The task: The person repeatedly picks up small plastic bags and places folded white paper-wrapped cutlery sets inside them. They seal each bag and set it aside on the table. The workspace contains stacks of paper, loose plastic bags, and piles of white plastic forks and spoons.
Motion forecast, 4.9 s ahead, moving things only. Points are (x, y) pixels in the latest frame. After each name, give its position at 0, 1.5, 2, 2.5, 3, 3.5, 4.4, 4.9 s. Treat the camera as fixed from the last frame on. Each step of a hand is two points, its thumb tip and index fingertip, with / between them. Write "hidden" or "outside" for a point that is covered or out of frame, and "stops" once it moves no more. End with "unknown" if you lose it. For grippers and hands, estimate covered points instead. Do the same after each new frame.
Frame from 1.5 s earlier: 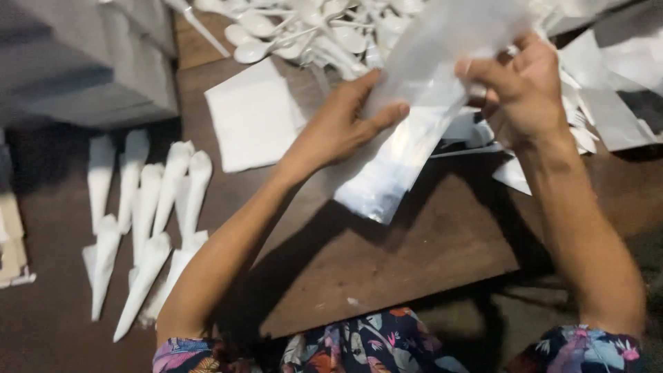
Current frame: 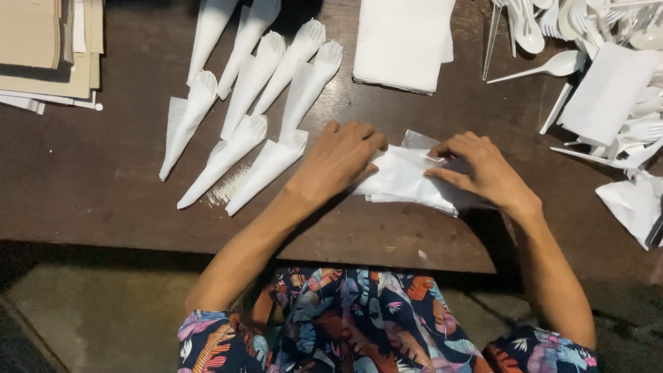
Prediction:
clear plastic bag: hidden (357, 152) (296, 125) (257, 107) (258, 101) (262, 103) (410, 145) (404, 160)
napkin-wrapped cutlery set: (309, 88) (309, 88) (309, 88) (333, 74) (324, 87) (359, 47) (406, 135) (408, 122)
left hand: (375, 170)/(378, 151) (365, 121)/(359, 109) (287, 99)/(283, 87) (252, 87)/(248, 77) (250, 79)/(255, 76) (237, 62)/(209, 61) (402, 117)/(423, 126) (429, 127)/(430, 121)
right hand: (431, 177)/(433, 158) (367, 127)/(371, 93) (328, 55)/(331, 42) (312, 68)/(334, 48) (317, 62)/(325, 48) (365, 10)/outside (449, 96)/(455, 61) (441, 94)/(460, 48)

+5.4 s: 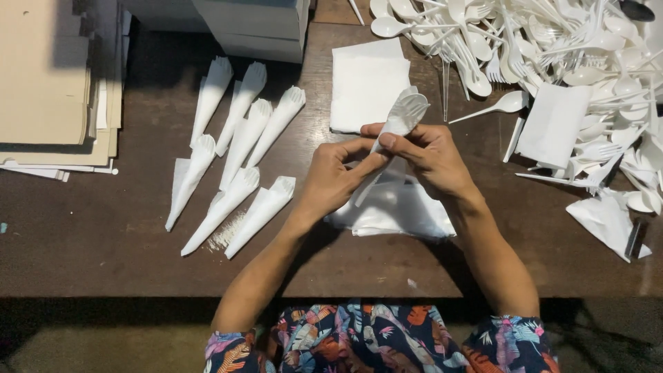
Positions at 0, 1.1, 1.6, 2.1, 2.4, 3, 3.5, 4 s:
clear plastic bag: (375, 181) (352, 165) (364, 158) (357, 159) (363, 159) (362, 161) (360, 163) (354, 167)
napkin-wrapped cutlery set: (388, 145) (400, 140) (405, 137) (492, 102) (504, 82) (446, 113) (405, 117) (396, 122)
left hand: (387, 157)/(391, 150) (370, 137)/(341, 95) (359, 158)/(336, 102) (358, 158)/(351, 143) (359, 157)/(356, 145) (374, 164)/(365, 144) (383, 147)/(375, 125) (379, 154)/(368, 114)
right hand: (382, 134)/(372, 125) (389, 152)/(387, 141) (386, 149)/(384, 138) (489, 100)/(476, 96) (496, 86)/(479, 85) (439, 110)/(439, 107) (397, 116)/(397, 111) (420, 97)/(430, 67)

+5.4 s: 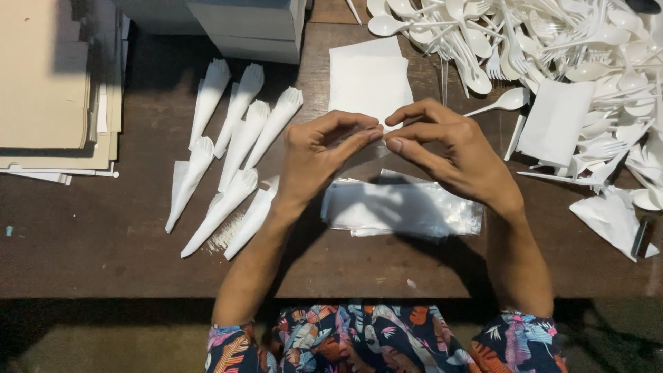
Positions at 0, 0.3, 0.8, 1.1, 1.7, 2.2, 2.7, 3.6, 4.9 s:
clear plastic bag: (357, 161) (345, 172) (354, 142) (369, 112) (356, 70) (357, 58) (358, 50) (412, 4) (350, 176)
napkin-wrapped cutlery set: (354, 164) (345, 172) (352, 146) (366, 115) (353, 73) (354, 61) (355, 53) (410, 8) (350, 178)
green-labeled toothpick packet: hidden hidden hidden hidden outside outside outside hidden (462, 83)
left hand: (376, 141)/(372, 123) (380, 128)/(380, 120) (371, 115)/(372, 113) (383, 79)/(381, 71) (348, 49)/(350, 39) (349, 45)/(347, 36) (351, 41)/(349, 34) outside (351, 151)/(346, 139)
right hand: (395, 149)/(386, 139) (383, 141)/(381, 135) (409, 123)/(407, 119) (439, 82)/(439, 70) outside outside outside unknown

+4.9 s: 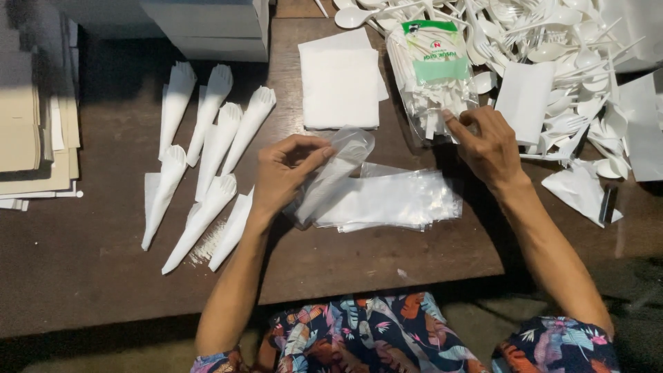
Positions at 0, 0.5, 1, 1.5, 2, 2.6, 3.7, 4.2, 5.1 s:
clear plastic bag: (331, 176) (331, 178) (331, 179) (331, 181) (332, 180) (334, 184) (332, 177) (331, 175) (333, 146)
napkin-wrapped cutlery set: (331, 178) (323, 180) (325, 182) (325, 182) (326, 181) (327, 185) (320, 186) (320, 186) (321, 159)
paper-wrapped toothpick: hidden hidden (463, 116) (461, 124) (486, 113) (375, 131) (341, 142) hidden hidden
left hand: (330, 151)/(324, 140) (329, 156)/(324, 145) (327, 159)/(328, 150) (328, 161)/(329, 152) (328, 161)/(330, 154) (334, 161)/(329, 149) (336, 147)/(330, 136) (329, 137)/(322, 129) (331, 164)/(331, 154)
right hand: (460, 123)/(446, 116) (457, 129)/(455, 125) (475, 120)/(476, 106) (479, 109)/(491, 104) (487, 109)/(511, 84) (387, 119)/(396, 107) (351, 121)/(344, 117) (344, 140)/(342, 125) (345, 104)/(344, 88)

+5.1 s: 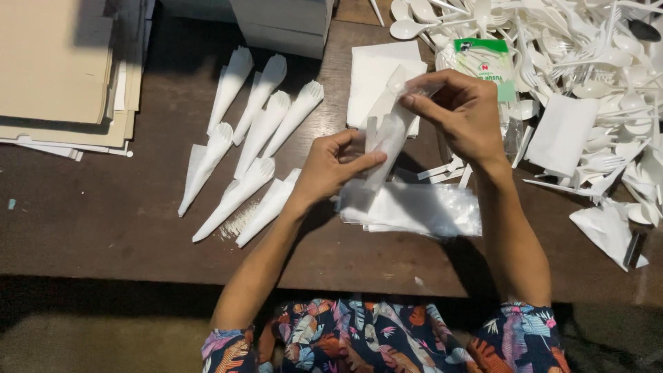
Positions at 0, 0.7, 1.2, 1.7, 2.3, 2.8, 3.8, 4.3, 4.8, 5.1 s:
clear plastic bag: (383, 140) (333, 115) (321, 125) (351, 78) stops
napkin-wrapped cutlery set: (385, 144) (338, 118) (332, 124) (354, 81) stops
clear plastic bag: hidden hidden hidden hidden (405, 192) (415, 144) (425, 150) (415, 145) (405, 143) (407, 140)
left hand: (381, 156)/(379, 148) (329, 158)/(323, 168) (276, 136)/(272, 134) (373, 205)/(374, 187) (373, 185)/(370, 180) (404, 164)/(396, 127) (434, 147)/(433, 103) (415, 137)/(428, 100) (411, 129)/(414, 120) (418, 118)/(429, 118)
right hand: (405, 101)/(406, 86) (340, 85)/(346, 65) (303, 94)/(305, 70) (399, 192)/(399, 179) (424, 200)/(427, 186) (400, 163)/(406, 150) (447, 139)/(463, 122) (443, 141)/(441, 124) (436, 140)/(439, 127) (447, 138)/(435, 131)

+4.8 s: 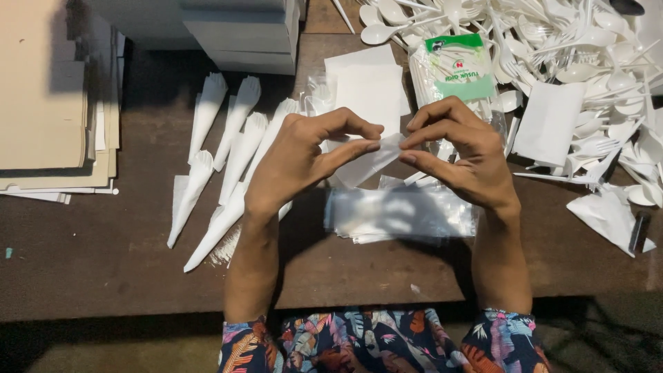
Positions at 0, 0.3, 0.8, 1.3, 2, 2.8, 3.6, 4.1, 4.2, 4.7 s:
clear plastic bag: (371, 161) (372, 158) (373, 170) (355, 160) (285, 145) (236, 143) (239, 152) (244, 151) (248, 150) (265, 148)
napkin-wrapped cutlery set: (273, 127) (273, 127) (273, 127) (273, 127) hidden hidden hidden hidden hidden (362, 106)
left hand: (373, 148)/(375, 138) (375, 138)/(387, 137) (380, 152)/(392, 151) (362, 213)/(372, 119) (284, 142)/(279, 117) (232, 142)/(223, 125) (240, 148)/(235, 131) (244, 147)/(240, 129) (247, 147)/(240, 127) (260, 146)/(254, 124)
right hand: (404, 153)/(405, 140) (415, 150)/(402, 144) (408, 167)/(402, 161) (385, 177)/(379, 131) (316, 119)/(310, 100) (281, 106)/(289, 115) (292, 107)/(301, 114) (291, 115)/(299, 116) (294, 118)/(289, 121) (379, 110)/(368, 100)

